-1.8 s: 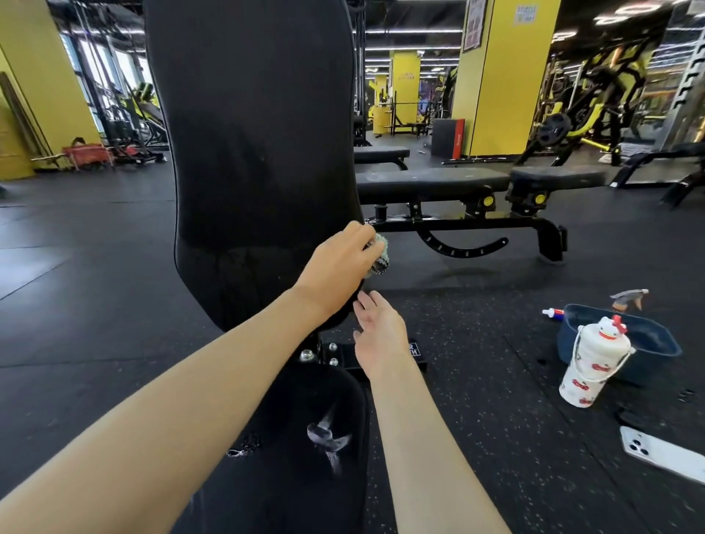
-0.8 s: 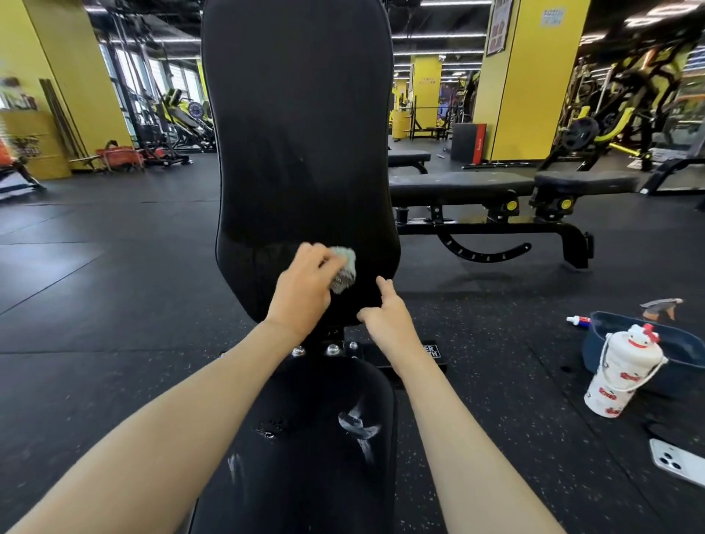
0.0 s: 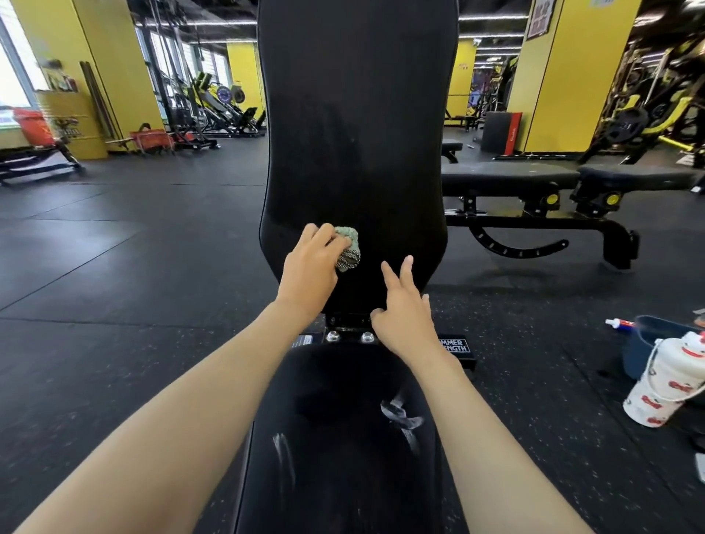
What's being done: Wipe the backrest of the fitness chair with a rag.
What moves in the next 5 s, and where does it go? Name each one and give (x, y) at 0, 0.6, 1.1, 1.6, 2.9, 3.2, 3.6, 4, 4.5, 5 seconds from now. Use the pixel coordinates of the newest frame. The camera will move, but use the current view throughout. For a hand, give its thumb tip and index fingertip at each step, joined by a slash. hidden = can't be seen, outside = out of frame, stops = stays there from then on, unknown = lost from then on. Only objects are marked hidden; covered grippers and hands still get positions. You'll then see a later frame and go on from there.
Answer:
green-gray cleaning rag: (347, 249) (336, 274) (296, 268) (299, 276) (359, 303) (429, 293) (428, 290) (412, 300) (378, 283) (368, 287)
left hand: (317, 262)/(341, 245) (309, 289)/(332, 271) (270, 291)/(288, 267) (271, 302)/(291, 277) (337, 301)/(349, 303) (398, 302)/(414, 301) (394, 290)/(415, 285) (390, 305)/(413, 299) (355, 293)/(379, 283) (348, 291)/(364, 290)
right hand: (377, 312)/(386, 261) (362, 306)/(370, 255) (364, 308)/(369, 257) (374, 312)/(372, 266) (430, 333)/(430, 292) (437, 334)/(435, 308) (435, 332)/(434, 308) (437, 341)/(444, 289) (390, 311)/(403, 263) (384, 322)/(398, 263)

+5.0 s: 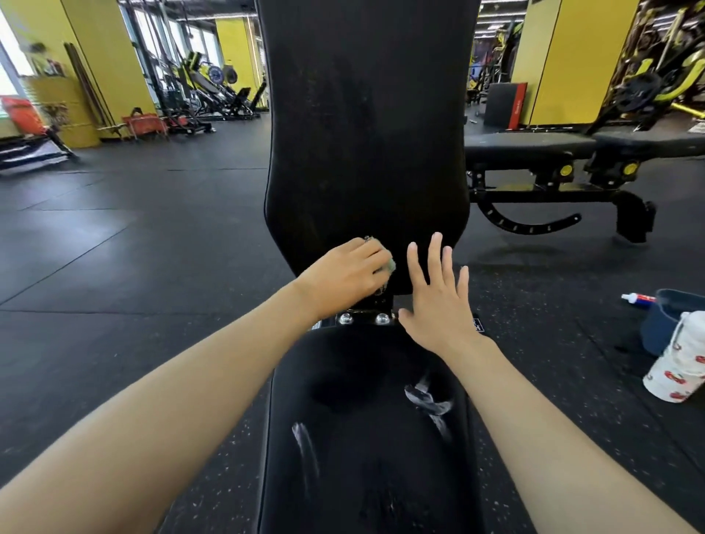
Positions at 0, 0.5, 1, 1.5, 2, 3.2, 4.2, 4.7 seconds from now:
green-gray cleaning rag: (386, 265) (386, 296) (327, 284) (323, 278) (343, 252) (380, 120) (347, 15) outside
left hand: (364, 270)/(380, 269) (368, 302)/(372, 303) (306, 290)/(319, 288) (288, 286)/(316, 280) (318, 245)/(346, 236) (345, 127)/(371, 98) (315, 30)/outside outside
right hand: (402, 303)/(417, 239) (409, 302)/(416, 239) (417, 305)/(415, 239) (414, 293)/(415, 239) (398, 286)/(399, 236) (391, 260)/(398, 208) (396, 161)/(402, 91) (433, 77)/(415, 10)

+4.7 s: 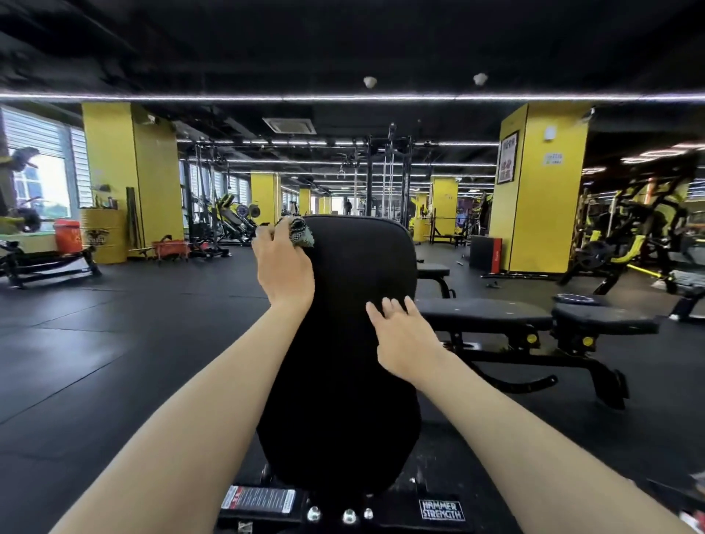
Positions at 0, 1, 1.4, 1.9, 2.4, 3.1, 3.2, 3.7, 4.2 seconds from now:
green-gray cleaning rag: (300, 232) (404, 235) (423, 294) (401, 293) (337, 244) (306, 247) (314, 285) (296, 283) (292, 229)
left hand: (283, 248)/(283, 218) (381, 242)/(396, 215) (402, 295)/(426, 275) (372, 309)/(399, 281) (313, 261)/(330, 232) (283, 267)/(296, 239) (292, 301)/(307, 278) (272, 299)/(289, 277) (271, 243)/(280, 215)
right hand: (382, 337)/(371, 294) (395, 343)/(378, 302) (405, 379)/(388, 331) (395, 363)/(385, 326) (379, 367)/(368, 328) (377, 359)/(372, 323) (375, 362)/(369, 325) (370, 363)/(362, 323) (369, 313)/(363, 270)

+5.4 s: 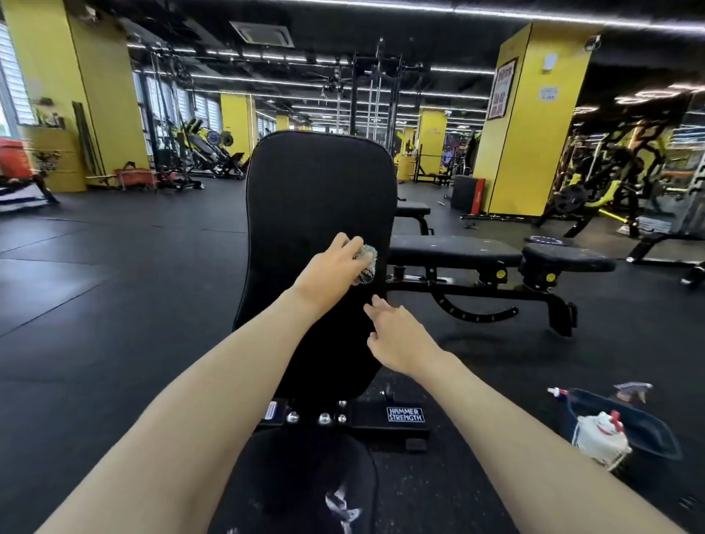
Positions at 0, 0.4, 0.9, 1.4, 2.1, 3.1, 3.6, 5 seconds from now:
green-gray cleaning rag: (366, 265) (282, 230) (255, 332) (250, 335) (250, 354) (354, 376) (343, 365) (275, 344)
left hand: (338, 269)/(363, 252) (255, 244)/(275, 226) (227, 342)/(252, 327) (218, 357)/(238, 343) (221, 375)/(239, 353) (335, 390)/(351, 382) (325, 378)/(340, 369) (252, 349)/(276, 341)
right hand: (375, 330)/(366, 299) (350, 326)/(343, 313) (315, 360)/(305, 320) (303, 371)/(291, 333) (336, 399)/(333, 349) (373, 411)/(375, 377) (351, 382)/(348, 384) (333, 390)/(338, 358)

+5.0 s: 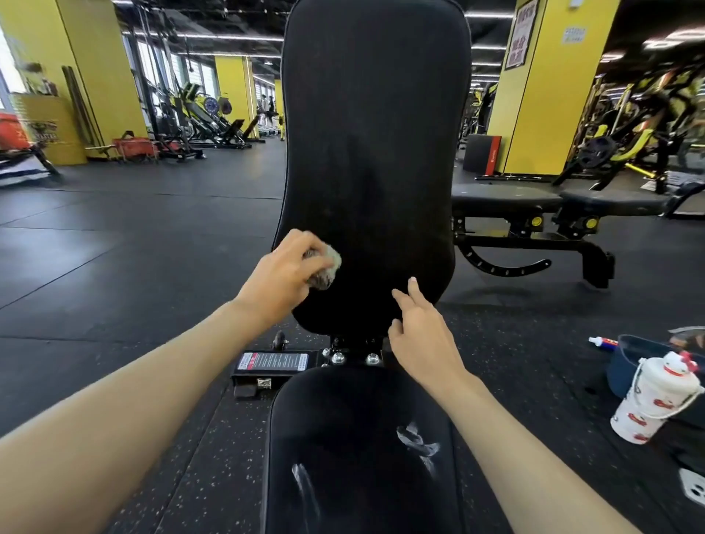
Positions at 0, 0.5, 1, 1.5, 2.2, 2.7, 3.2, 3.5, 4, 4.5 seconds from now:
green-gray cleaning rag: (325, 268) (319, 241) (367, 234) (413, 221) (461, 249) (432, 243) (386, 259) (359, 260) (383, 324) (397, 342)
left hand: (300, 272)/(326, 265) (286, 253)/(322, 241) (333, 246)/(371, 224) (390, 226)/(412, 203) (436, 252)/(463, 232) (402, 252)/(430, 230) (355, 267)/(386, 247) (327, 269)/(355, 245) (392, 321)/(398, 313) (392, 324)/(408, 335)
right hand: (395, 319)/(396, 285) (390, 314)/(393, 274) (388, 343)/(392, 283) (398, 341)/(403, 290) (415, 347)/(420, 301) (415, 355)/(420, 309) (436, 363)/(434, 319) (434, 360)/(429, 316) (427, 328)/(416, 326) (412, 354)/(403, 326)

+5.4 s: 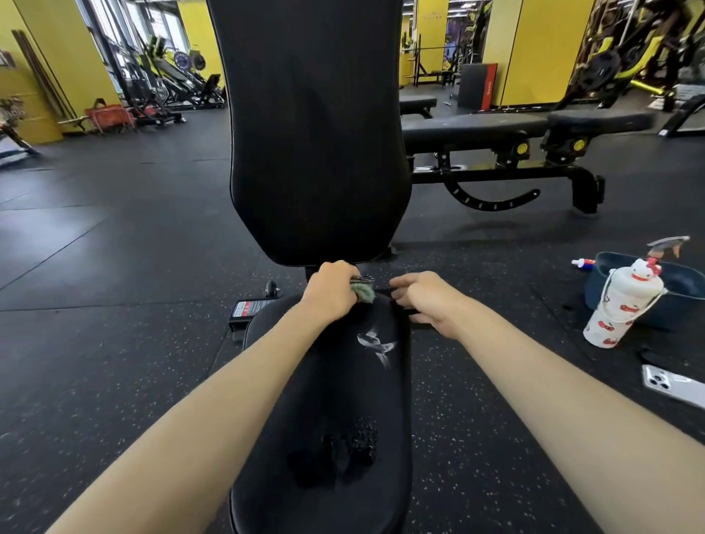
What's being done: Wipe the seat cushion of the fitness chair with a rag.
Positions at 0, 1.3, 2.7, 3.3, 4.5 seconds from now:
green-gray cleaning rag: (361, 290) (382, 287) (289, 265) (258, 296) (302, 315)
left hand: (351, 295)/(355, 292) (381, 295)/(380, 290) (279, 276)/(295, 260) (233, 299)/(268, 296) (285, 320)/(306, 310)
right hand: (406, 303)/(388, 286) (426, 299)/(406, 293) (375, 299)/(345, 292) (363, 299)/(332, 294) (376, 318)/(342, 289)

